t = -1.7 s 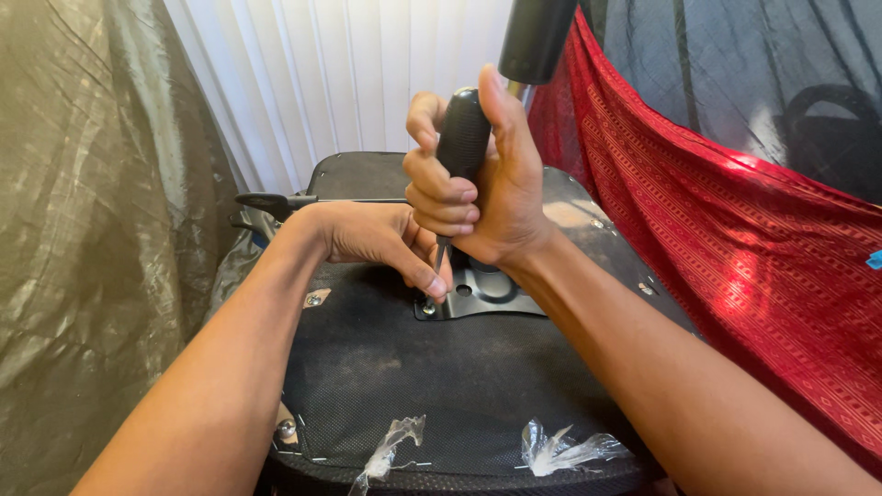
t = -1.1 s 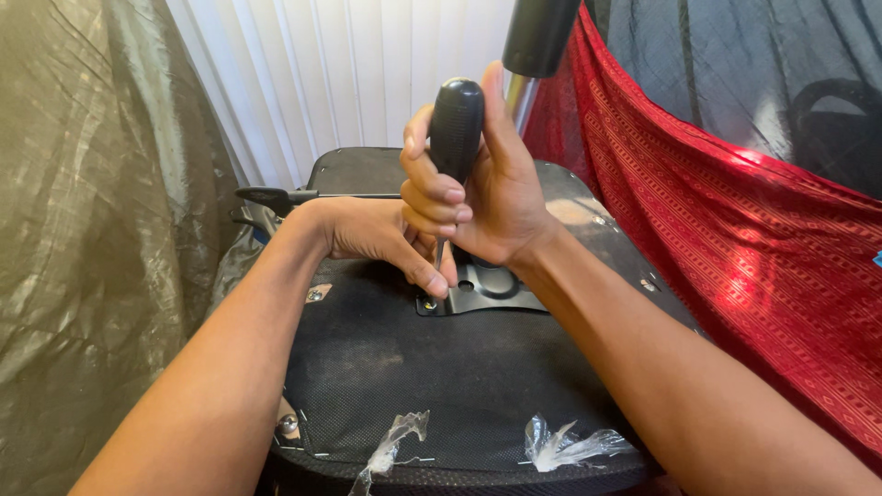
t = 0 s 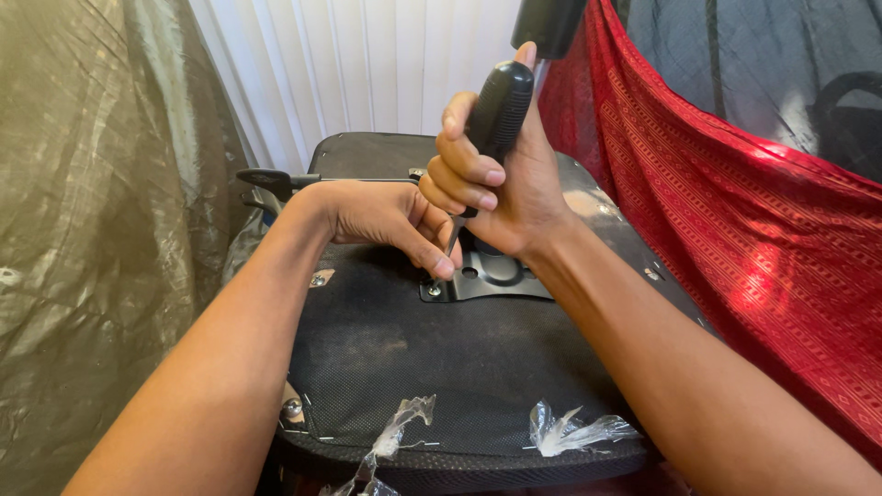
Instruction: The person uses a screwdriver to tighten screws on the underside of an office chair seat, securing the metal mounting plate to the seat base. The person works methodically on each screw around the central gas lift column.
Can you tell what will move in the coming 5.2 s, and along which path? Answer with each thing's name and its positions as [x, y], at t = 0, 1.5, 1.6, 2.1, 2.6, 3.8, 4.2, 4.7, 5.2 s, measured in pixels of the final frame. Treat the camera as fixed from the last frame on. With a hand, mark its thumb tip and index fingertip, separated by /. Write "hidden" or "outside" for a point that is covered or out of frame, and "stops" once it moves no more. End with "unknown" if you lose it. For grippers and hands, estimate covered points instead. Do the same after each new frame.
black-handled screwdriver: [488, 146] [465, 150] [465, 149] [467, 148] [452, 152] [467, 151] [450, 161] [438, 162] [438, 156]
left hand: [444, 272]/[445, 269] [439, 272]/[436, 269] [438, 273]/[437, 269] [433, 275]/[435, 271] [435, 280]/[438, 276] [426, 306]/[430, 296] [424, 309]/[424, 300] [414, 308]/[417, 299] [412, 306]/[416, 298]
right hand: [545, 55]/[459, 139] [535, 63]/[452, 128] [528, 61]/[446, 135] [527, 58]/[434, 145] [520, 74]/[429, 138] [513, 68]/[440, 152] [511, 67]/[426, 151] [499, 72]/[410, 142] [496, 65]/[418, 162]

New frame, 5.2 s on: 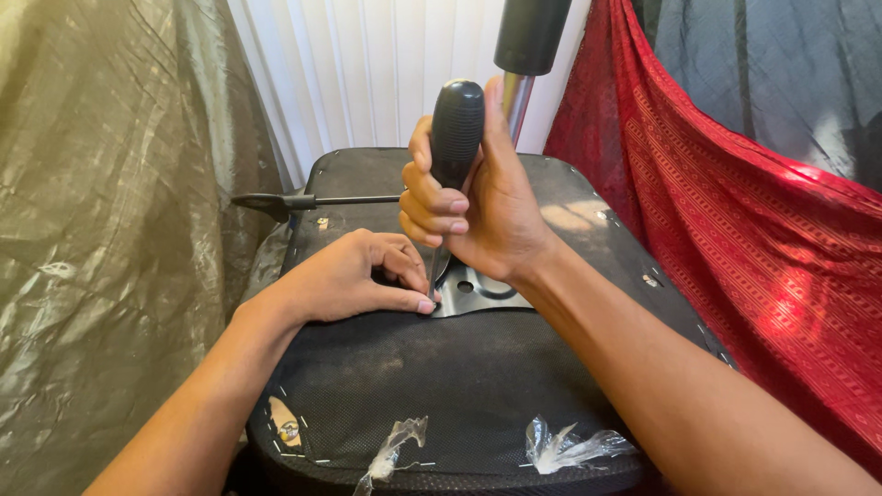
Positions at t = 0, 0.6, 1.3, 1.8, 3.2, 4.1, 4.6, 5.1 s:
black-handled screwdriver: [451, 168] [424, 164] [431, 164] [486, 166] [476, 175] [477, 172] [483, 172] [484, 170]
small metal screw: [433, 304] [412, 307] [419, 307] [454, 305] stops
left hand: [423, 312]/[427, 304] [403, 314]/[404, 307] [410, 315]/[413, 307] [444, 312]/[442, 305] [450, 298]/[454, 299] [450, 296]/[456, 297] [448, 297]/[448, 296] [445, 286]/[460, 281]
right hand: [509, 82]/[431, 174] [475, 81]/[404, 181] [479, 77]/[410, 178] [542, 78]/[459, 171] [542, 102]/[458, 169] [536, 91]/[453, 184] [544, 94]/[465, 172] [553, 93]/[466, 161]

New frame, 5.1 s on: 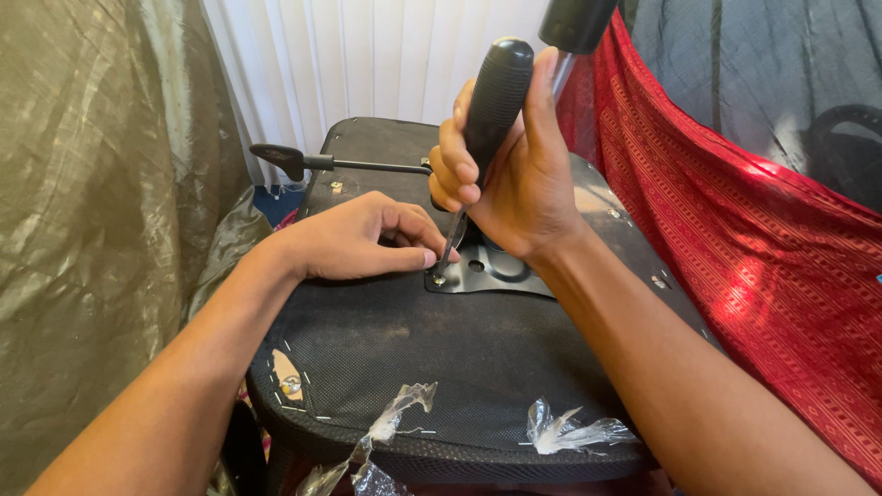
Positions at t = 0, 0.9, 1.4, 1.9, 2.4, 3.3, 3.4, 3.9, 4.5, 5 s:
black-handled screwdriver: [484, 141] [476, 140] [484, 140] [484, 142] [483, 141] [482, 139] [481, 140] [480, 137] [468, 137] [455, 137]
left hand: [432, 262]/[447, 259] [439, 265]/[447, 263] [439, 268]/[444, 265] [440, 270]/[446, 267] [440, 271]/[446, 269] [439, 268]/[448, 263] [438, 268]/[450, 263] [434, 268]/[441, 265] [423, 258]/[436, 251] [420, 260]/[427, 249]
right hand: [559, 64]/[466, 128] [547, 63]/[449, 139] [552, 65]/[460, 131] [559, 68]/[465, 129] [558, 71]/[465, 132] [544, 64]/[456, 147] [546, 59]/[453, 151] [553, 58]/[455, 133] [511, 60]/[424, 137] [483, 75]/[422, 144]

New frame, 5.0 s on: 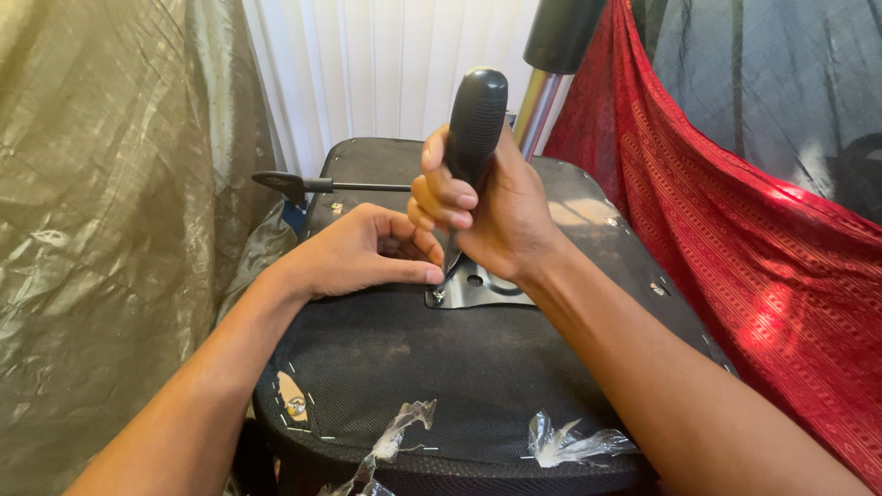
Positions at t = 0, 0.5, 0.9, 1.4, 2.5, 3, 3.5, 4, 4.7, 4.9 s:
black-handled screwdriver: [467, 160] [455, 156] [461, 159] [466, 155] [475, 156] stops
small metal screw: [438, 295] [437, 298] [441, 297] [441, 296] [444, 296] [453, 295] [457, 296] stops
left hand: [433, 276]/[441, 264] [436, 269]/[445, 261] [441, 274]/[446, 264] [446, 278]/[446, 271] [443, 273]/[459, 276] [444, 279]/[458, 280] [444, 288]/[457, 283] [448, 290]/[456, 284] [449, 292]/[461, 284] [450, 288]/[463, 284]
right hand: [494, 101]/[435, 166] [513, 96]/[428, 125] [513, 97]/[436, 130] [526, 89]/[452, 120] [533, 90]/[460, 132] [549, 88]/[436, 122] [537, 87]/[439, 143] [536, 96]/[458, 136] [543, 90]/[449, 140] [540, 92]/[429, 152]

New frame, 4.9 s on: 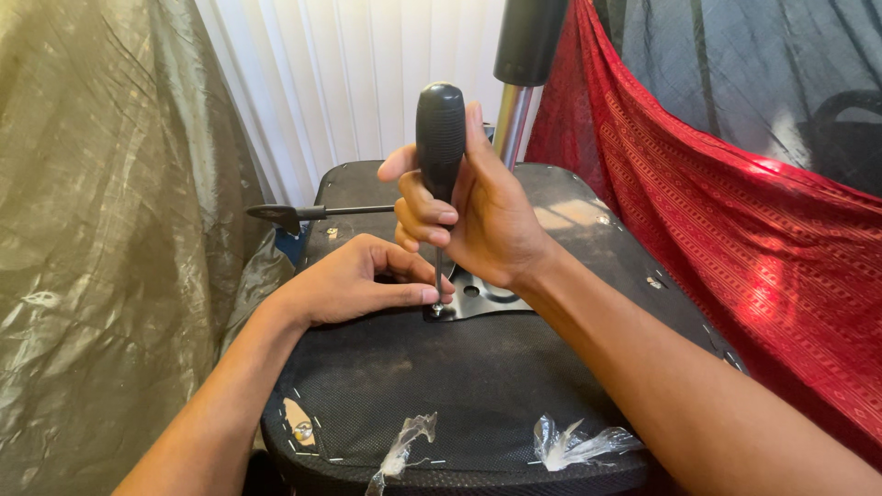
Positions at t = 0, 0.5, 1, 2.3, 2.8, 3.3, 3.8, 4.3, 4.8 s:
black-handled screwdriver: [440, 172] [445, 173] [447, 170] [447, 170] [449, 173] [451, 169] [455, 167] [458, 174] [470, 173]
right hand: [488, 105]/[390, 172] [473, 106]/[410, 178] [494, 97]/[404, 167] [490, 102]/[405, 157] [461, 118]/[408, 170] [506, 104]/[434, 143] [513, 98]/[434, 133] [502, 108]/[412, 154] [539, 91]/[452, 136]

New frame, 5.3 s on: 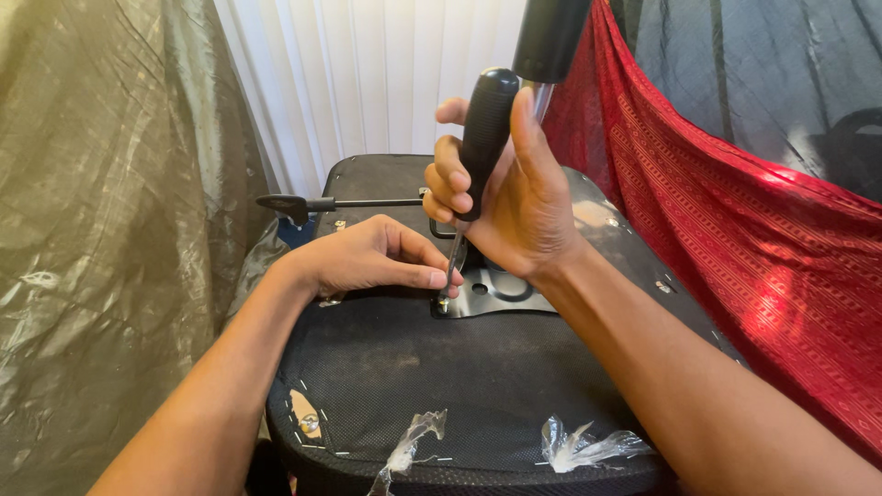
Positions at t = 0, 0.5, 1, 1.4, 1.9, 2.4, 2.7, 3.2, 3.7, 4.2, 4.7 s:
left hand: [443, 281]/[455, 283] [441, 288]/[450, 283] [434, 256]/[451, 255] [431, 292]/[445, 290] [428, 307]/[453, 298] [430, 309]/[448, 298] [428, 312]/[448, 299] [426, 311]/[444, 302] [427, 314]/[449, 301] [429, 311]/[445, 299] [438, 310]/[448, 301]
right hand: [541, 90]/[447, 122] [539, 91]/[446, 117] [521, 92]/[436, 122] [534, 93]/[462, 135] [539, 92]/[467, 131] [543, 88]/[463, 128] [532, 94]/[450, 136] [540, 90]/[456, 128] [535, 94]/[447, 129] [533, 93]/[426, 132] [526, 96]/[437, 138]

